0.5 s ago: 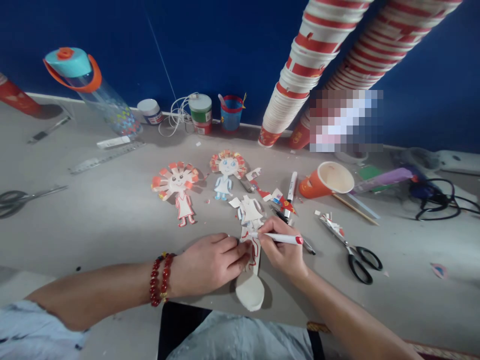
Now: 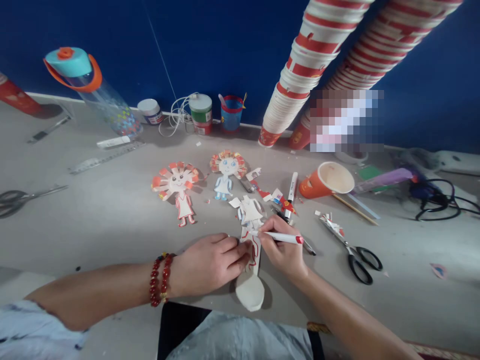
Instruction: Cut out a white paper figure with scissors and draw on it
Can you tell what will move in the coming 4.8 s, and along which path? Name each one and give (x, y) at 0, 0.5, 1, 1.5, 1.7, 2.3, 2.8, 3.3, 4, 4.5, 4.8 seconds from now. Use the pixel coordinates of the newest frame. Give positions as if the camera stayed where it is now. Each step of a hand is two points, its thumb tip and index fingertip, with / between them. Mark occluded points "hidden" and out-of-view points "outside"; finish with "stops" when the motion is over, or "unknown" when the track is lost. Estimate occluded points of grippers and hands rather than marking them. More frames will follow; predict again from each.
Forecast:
white marker with red end: (282, 237) (279, 241) (279, 239) (276, 240) (276, 241) (279, 242) (278, 240) (288, 263) (299, 267) (299, 268) (304, 260)
white paper figure cutout with round end: (251, 266) (252, 267) (252, 267) (252, 267) (252, 267) (252, 267) (251, 266) (250, 275) (253, 282) (256, 287) (253, 282)
left hand: (237, 265)/(251, 258) (237, 265)/(252, 257) (237, 265)/(251, 258) (237, 265)/(251, 258) (236, 266)/(252, 258) (236, 267)/(252, 258) (244, 294)/(250, 263) (246, 306)/(245, 277) (240, 257)/(251, 268) (261, 261)/(266, 255) (254, 255)/(251, 238)
right hand: (264, 233)/(264, 239) (262, 237)/(262, 243) (263, 236)/(263, 242) (261, 238)/(260, 243) (260, 238)/(259, 243) (260, 238)/(259, 243) (262, 229)/(253, 219) (275, 249)/(261, 239) (280, 260)/(272, 245) (279, 269)/(278, 247) (280, 260)/(283, 238)

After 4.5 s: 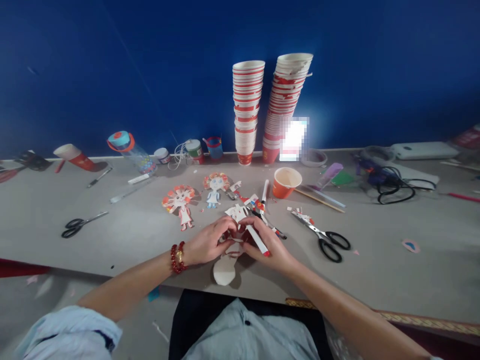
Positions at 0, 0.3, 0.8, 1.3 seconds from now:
white marker with red end: (257, 240) (261, 234) (265, 231) (256, 239)
left hand: (233, 240)/(236, 235) (229, 238)/(228, 228) (227, 233)/(235, 221) (225, 233)/(230, 226)
right hand: (246, 244)/(241, 226) (245, 237)/(245, 221) (251, 231)/(249, 231) (242, 240)/(242, 242)

